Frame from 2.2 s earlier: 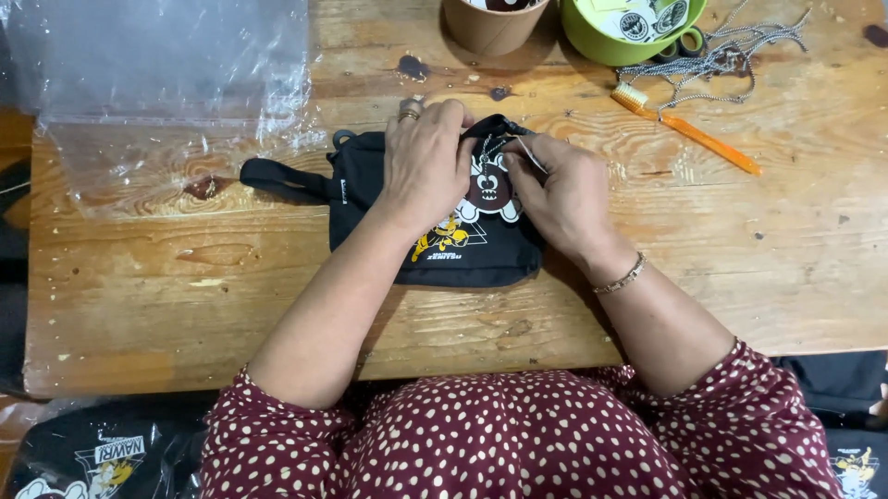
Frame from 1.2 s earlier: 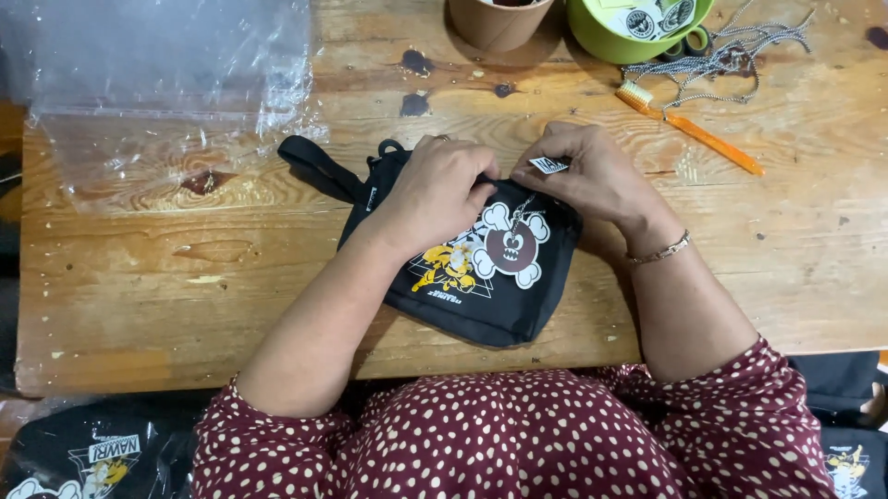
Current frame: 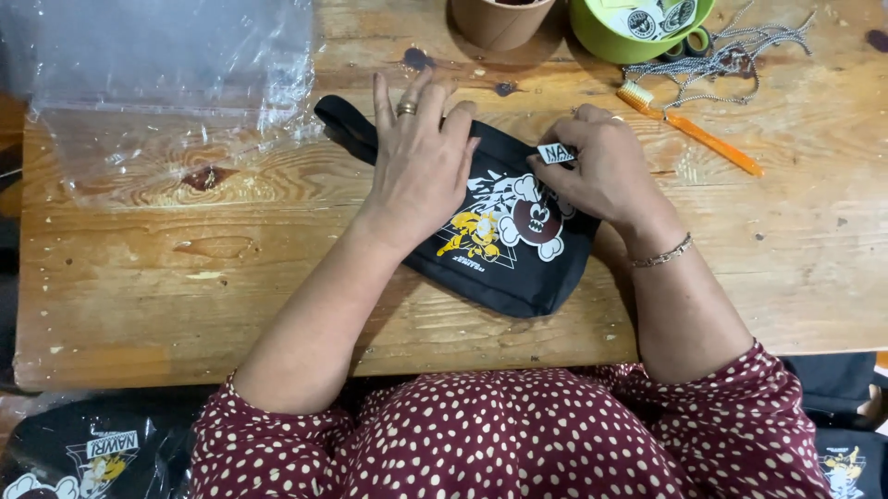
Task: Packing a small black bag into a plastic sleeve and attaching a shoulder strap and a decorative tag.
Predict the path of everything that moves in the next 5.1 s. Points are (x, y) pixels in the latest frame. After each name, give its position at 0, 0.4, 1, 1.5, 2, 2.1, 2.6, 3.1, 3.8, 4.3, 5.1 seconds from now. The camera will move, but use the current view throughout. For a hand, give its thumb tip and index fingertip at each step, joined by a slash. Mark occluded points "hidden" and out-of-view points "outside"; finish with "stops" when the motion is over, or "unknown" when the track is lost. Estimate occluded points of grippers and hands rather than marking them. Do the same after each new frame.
black printed pouch with skull tag: (483, 222) (480, 224) (475, 211) (497, 216) (513, 227) (510, 220) (475, 263) (491, 268) (495, 269) (500, 272) (493, 274)
small white NAWRI sticker: (556, 152) (514, 206) (537, 182) (587, 163) (603, 147) (606, 143) (595, 122) (584, 101) (636, 89) (615, 99) (570, 155)
left hand: (480, 144)/(473, 113) (498, 162)/(486, 112) (446, 117)/(424, 120) (463, 166)/(414, 119) (479, 155)/(437, 94) (469, 151)/(419, 109) (484, 186)/(481, 162) (511, 203)/(522, 170) (508, 199)/(523, 177) (515, 203)/(514, 195) (504, 211)/(520, 200)
right hand: (532, 163)/(544, 140) (517, 176)/(511, 154) (519, 154)/(521, 139) (552, 163)/(569, 152) (544, 169)/(553, 177) (540, 160)/(549, 171) (567, 126)/(553, 143) (543, 107)/(537, 124) (562, 96)/(583, 122) (551, 116)/(557, 118) (563, 159)/(520, 111)

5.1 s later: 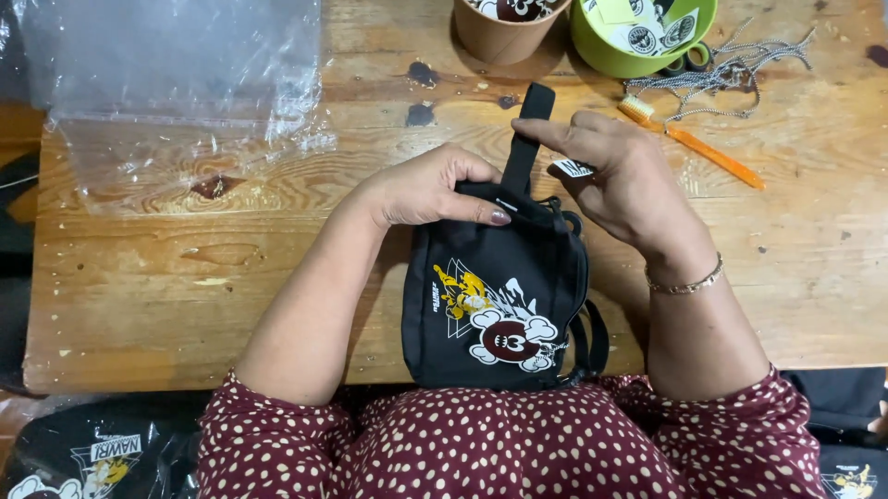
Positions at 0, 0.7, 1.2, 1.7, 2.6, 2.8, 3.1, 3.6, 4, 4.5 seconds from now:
black printed pouch with skull tag: (494, 284) (507, 264) (490, 259) (496, 244) (501, 241) (503, 240) (507, 239) (519, 235) stops
small white NAWRI sticker: (572, 168) (566, 170) (562, 172) (550, 179) (535, 187) (536, 188) (558, 175) (583, 172) (625, 135) (604, 156)
left hand: (505, 222)/(522, 211) (492, 182)/(474, 170) (480, 174)/(469, 157) (480, 157)/(455, 117) (519, 189)/(520, 129) (518, 193)/(521, 128) (520, 181)/(520, 124) (507, 163)/(513, 150) (327, 99)/(262, 62) (283, 91)/(276, 90)
right hand: (564, 171)/(522, 124) (539, 178)/(536, 197) (501, 202)/(514, 202) (509, 191)/(552, 201) (538, 187)/(522, 150) (539, 190)/(521, 152) (533, 173)/(530, 135) (555, 181)/(562, 146) (610, 136)/(634, 164) (588, 152)/(624, 157)

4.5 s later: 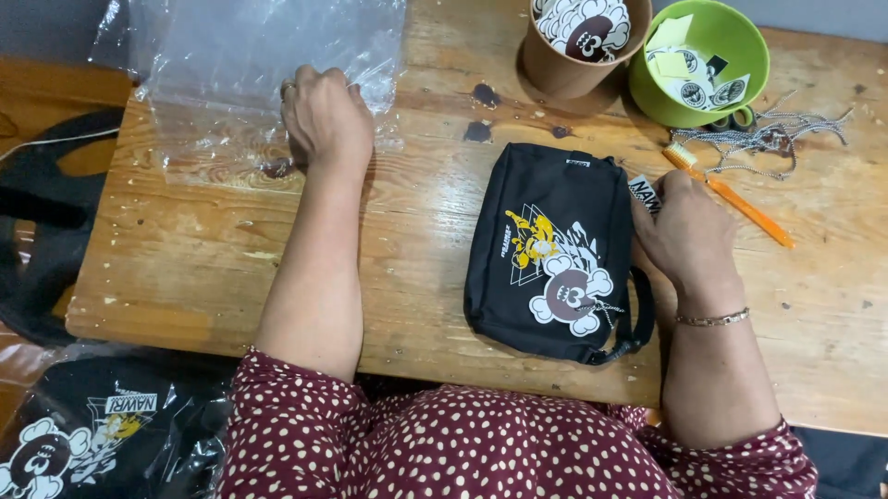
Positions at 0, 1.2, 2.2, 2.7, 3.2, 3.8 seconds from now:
small white NAWRI sticker: (645, 194) (647, 201) hidden hidden (616, 200) hidden
clear plastic sleeve: (266, 69) (264, 77) (241, 80) (242, 58) (523, 71) (432, 176)
left hand: (351, 91)/(345, 89) (354, 53)/(363, 33) (373, 72)/(362, 54) (393, 84)/(347, 45) (393, 82)/(352, 47) (419, 175)/(437, 152)
right hand: (629, 189)/(661, 199) (646, 208)/(670, 178) outside/(385, 28) outside outside/(652, 0) (564, 198)/(553, 170)

